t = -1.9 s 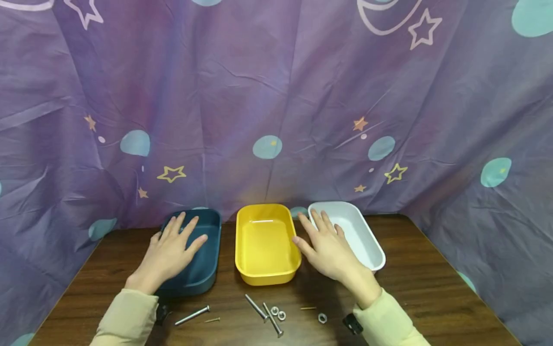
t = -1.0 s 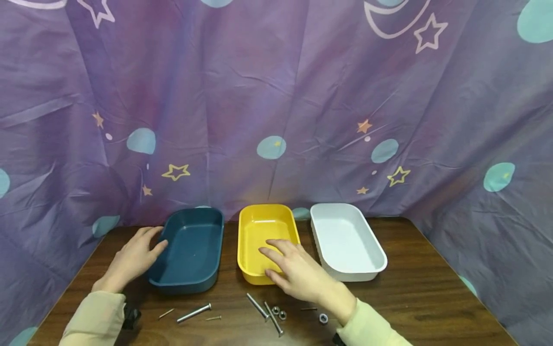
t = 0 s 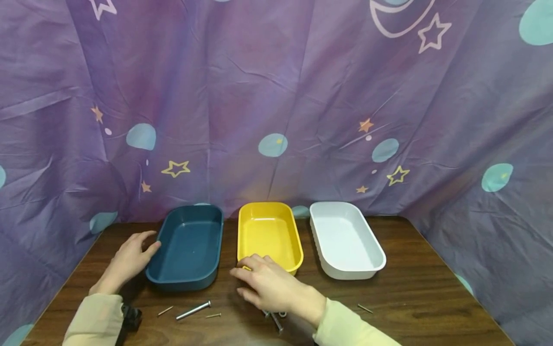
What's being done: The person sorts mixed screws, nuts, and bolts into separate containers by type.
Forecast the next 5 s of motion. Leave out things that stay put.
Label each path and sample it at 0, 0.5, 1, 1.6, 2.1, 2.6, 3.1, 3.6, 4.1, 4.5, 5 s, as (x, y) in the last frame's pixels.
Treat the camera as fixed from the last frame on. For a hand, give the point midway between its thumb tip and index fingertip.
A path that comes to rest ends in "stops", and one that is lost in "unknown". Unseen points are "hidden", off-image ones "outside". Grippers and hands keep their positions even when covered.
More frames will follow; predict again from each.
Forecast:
long silver bolt: (194, 310) (194, 310) (194, 310) (193, 313) (194, 312) (196, 311) (196, 303) (191, 278) (188, 261) (187, 251) (185, 246)
right hand: (243, 278) (228, 289) (217, 300) (218, 307) (220, 309) (222, 308) (222, 299) (217, 275) (211, 259) (208, 250) (206, 244)

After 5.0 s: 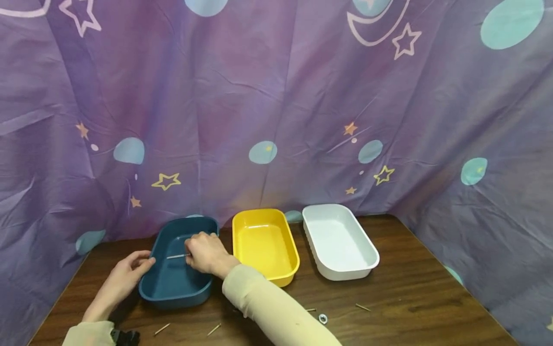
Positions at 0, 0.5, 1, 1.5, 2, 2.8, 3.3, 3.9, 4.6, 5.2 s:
long silver bolt: (180, 257) (185, 257) (185, 259) (190, 240) stops
right hand: (200, 255) (202, 255) (202, 257) (192, 248) (210, 247) (250, 277) (260, 301) (264, 311) (267, 312) (264, 319)

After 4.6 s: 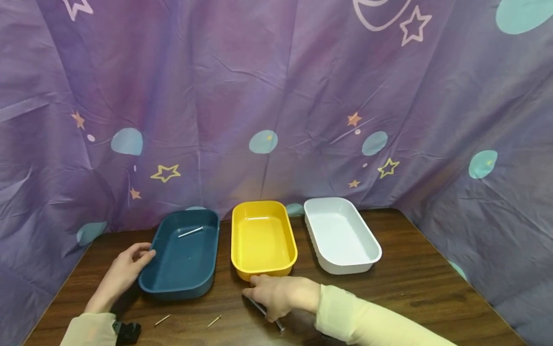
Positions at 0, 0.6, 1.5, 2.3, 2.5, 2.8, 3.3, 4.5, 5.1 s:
long silver bolt: (257, 306) (252, 312) (215, 290) (189, 261) (185, 256) (189, 251) (186, 248) stops
right hand: (267, 306) (264, 313) (223, 287) (199, 258) (195, 252) (199, 248) (197, 245) (205, 230) (237, 248)

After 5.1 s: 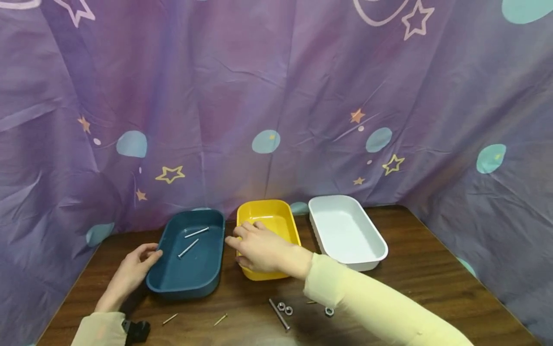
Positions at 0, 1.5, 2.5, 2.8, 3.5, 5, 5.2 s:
long silver bolt: (279, 313) (279, 313) (278, 316) (280, 318) (270, 317) (206, 255) (203, 247)
right hand: (241, 248) (284, 313) (286, 316) (289, 318) (277, 312) (218, 253) (214, 246)

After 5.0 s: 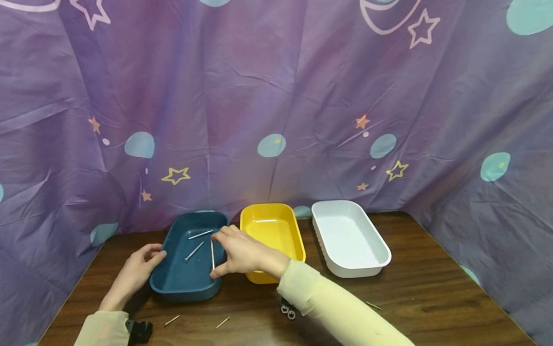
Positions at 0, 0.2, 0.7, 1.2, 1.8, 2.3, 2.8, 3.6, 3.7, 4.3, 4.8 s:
long silver bolt: (213, 256) (209, 248) (196, 242) (195, 241) (192, 241) (215, 248) stops
right hand: (221, 255) (218, 247) (206, 240) (205, 239) (203, 239) (203, 228) (215, 224) (284, 212) (289, 215) (302, 226) (303, 230)

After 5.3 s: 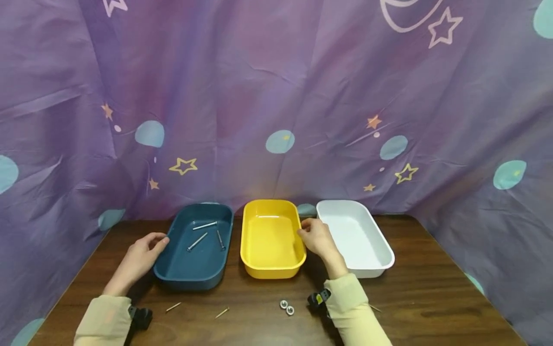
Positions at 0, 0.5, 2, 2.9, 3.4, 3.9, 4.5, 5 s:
small brass screw: (173, 307) (173, 307) (173, 307) (178, 311) (213, 297) (248, 263) (272, 235) (282, 227)
left hand: (178, 236) (167, 240) (185, 307) (187, 310) (221, 294) (251, 260) (275, 233) (286, 225)

